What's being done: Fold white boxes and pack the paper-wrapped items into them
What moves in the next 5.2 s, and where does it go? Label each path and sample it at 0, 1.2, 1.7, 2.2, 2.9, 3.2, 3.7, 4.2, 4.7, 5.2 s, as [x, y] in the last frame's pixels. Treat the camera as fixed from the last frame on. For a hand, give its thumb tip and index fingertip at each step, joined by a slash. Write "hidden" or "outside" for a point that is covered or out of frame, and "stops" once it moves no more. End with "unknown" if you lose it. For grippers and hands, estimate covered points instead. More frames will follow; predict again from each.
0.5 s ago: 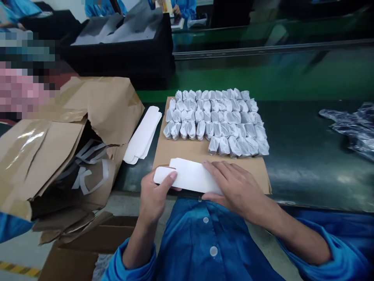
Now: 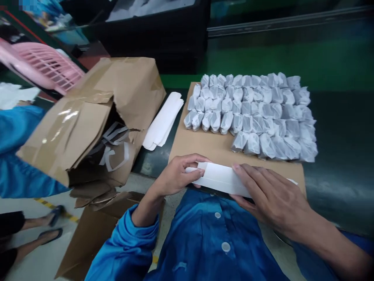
white folding box: [234, 180] [236, 158] [241, 180] [265, 180] [245, 179] [246, 179] [247, 178] [247, 177] [226, 160] [206, 162]
paper-wrapped item: [239, 142] [239, 142] [239, 142] [239, 142] [239, 142] [239, 142] [239, 142] [239, 142] [239, 142] [248, 157]
left hand: [205, 171]/[209, 165] [227, 173]/[204, 140] [244, 173]/[235, 144] [263, 169]/[240, 140] [239, 184]/[239, 156] [239, 186]/[249, 159] [241, 181]/[246, 156] [242, 185]/[229, 145] [226, 160]/[210, 137] [206, 171]/[212, 156]
right hand: [232, 190]/[229, 167] [249, 177]/[262, 154] [248, 162]/[243, 155] [272, 160]/[266, 147] [266, 141]/[258, 151] [249, 157]/[250, 153] [250, 161]/[246, 156] [251, 161]/[246, 161] [233, 184]/[242, 149] [238, 141]/[232, 145]

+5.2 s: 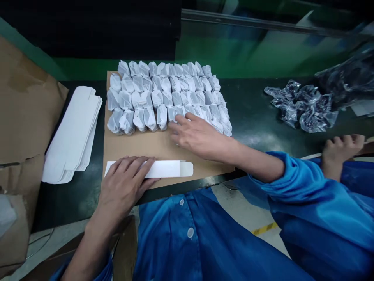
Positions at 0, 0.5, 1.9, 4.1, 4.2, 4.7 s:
white folding box: [149, 169] [139, 170] [146, 172] [270, 136] stops
white folding box: [70, 134] [70, 134] [70, 134] [65, 126] [64, 129] [192, 150]
paper-wrapped item: [191, 145] [202, 155] [185, 171] hidden hidden hidden
left hand: [155, 177]/[156, 158] [163, 177]/[183, 174] [170, 177]/[178, 182] [73, 148]/[76, 146] [61, 151]/[63, 143] [91, 148]/[76, 130]
right hand: [174, 136]/[172, 140] [207, 164]/[206, 149] [191, 178]/[189, 164] [217, 145]/[214, 129] [187, 164]/[179, 147] [197, 157]/[194, 139]

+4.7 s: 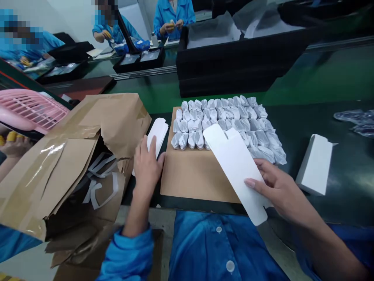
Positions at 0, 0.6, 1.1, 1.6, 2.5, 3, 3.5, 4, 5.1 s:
white folding box: [238, 172] [220, 191] [219, 196] [241, 193] [222, 197] [226, 207] [224, 198] [234, 198] [194, 178]
paper-wrapped item: [234, 157] [234, 157] [234, 157] [234, 157] [234, 157] [234, 157] [234, 157] [234, 157] [245, 186]
left hand: [165, 157]/[160, 145] [160, 144]/[158, 139] [196, 183]/[194, 181] [207, 189]/[207, 187] [219, 193]/[209, 171] [224, 199]/[214, 179] [224, 195]/[203, 166] [226, 199]/[210, 169] [210, 195]/[225, 188]
right hand: [244, 178]/[240, 163] [229, 194]/[223, 173] [224, 210]/[222, 178] [242, 201]/[231, 182] [223, 191]/[213, 180] [218, 177]/[217, 173] [223, 178]/[217, 177] [228, 190]/[221, 180] [246, 185]/[240, 178]

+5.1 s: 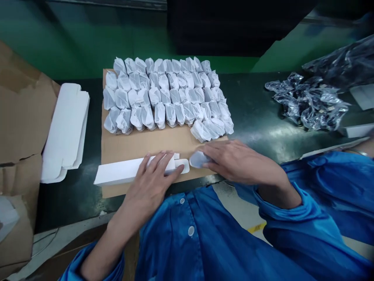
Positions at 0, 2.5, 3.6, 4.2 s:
white folding box: [139, 169] [288, 136] hidden hidden
white folding box: [63, 132] [161, 174] [181, 135] [159, 190]
left hand: [166, 178]/[181, 167] [143, 212]/[149, 186] [138, 205]/[106, 165] [172, 189]/[159, 169]
right hand: [199, 160]/[194, 153] [177, 176]/[172, 176] [187, 159]/[191, 139] [175, 149]/[168, 151]

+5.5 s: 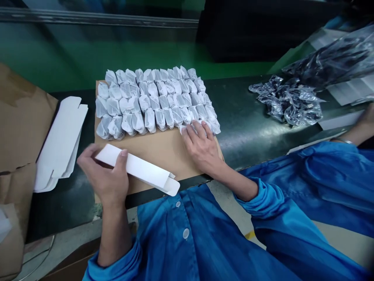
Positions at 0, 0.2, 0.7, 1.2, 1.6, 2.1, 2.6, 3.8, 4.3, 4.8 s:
white folding box: [136, 167] [139, 169] [120, 177] [122, 180] [118, 181] [134, 172] [236, 130] [236, 130] hidden hidden
white folding box: [60, 143] [60, 143] [60, 143] [60, 143] [60, 143] [60, 143] [57, 138] [170, 177] [172, 174] [171, 148]
paper-wrapped item: [185, 131] [185, 144] [183, 153] [168, 165] [156, 159] hidden hidden hidden hidden hidden
left hand: [124, 152]/[97, 142] [146, 179]/[144, 157] [150, 175]/[148, 154] [147, 177]/[163, 175] [144, 175]/[158, 170] [158, 170]/[163, 164] [66, 154]/[68, 151] [140, 185]/[141, 174] [141, 182]/[141, 178] [111, 178]/[109, 163]
right hand: [187, 141]/[181, 132] [187, 153]/[173, 149] [192, 148]/[175, 147] [176, 167]/[172, 152] [165, 164]/[155, 143] [154, 159]/[151, 138] unknown

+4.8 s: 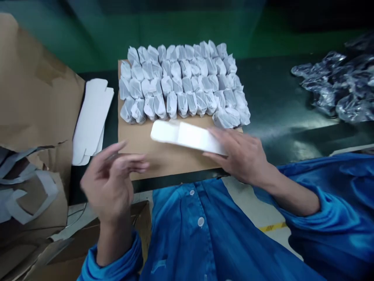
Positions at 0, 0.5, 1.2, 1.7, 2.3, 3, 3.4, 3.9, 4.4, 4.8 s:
white folding box: [196, 137] [169, 171] [175, 180] [177, 187] [162, 150] [142, 158] [142, 161] [144, 162] [271, 132] [271, 132]
white folding box: [91, 121] [91, 121] [91, 121] [91, 121] [91, 121] [91, 121] [91, 121] [91, 121] [88, 115] [114, 118]
paper-wrapped item: [223, 119] [223, 119] [223, 119] [223, 119] [218, 123] [205, 142] [187, 160] hidden hidden hidden
left hand: [138, 162]/[136, 147] [181, 162]/[157, 138] [187, 170]/[167, 149] [188, 176]/[178, 148] [149, 148]/[131, 123] [165, 163]/[182, 164] [170, 165]/[183, 169] [173, 167]/[184, 166] [92, 134]/[96, 132] [117, 158]/[106, 146]
right hand: [205, 155]/[202, 134] [183, 173]/[170, 147] [178, 159]/[176, 151] [187, 173]/[180, 174] [223, 134]/[214, 124] [207, 148]/[209, 139] [194, 162]/[187, 150] [173, 160]/[167, 137] [282, 99]/[280, 84] [148, 168]/[150, 128]

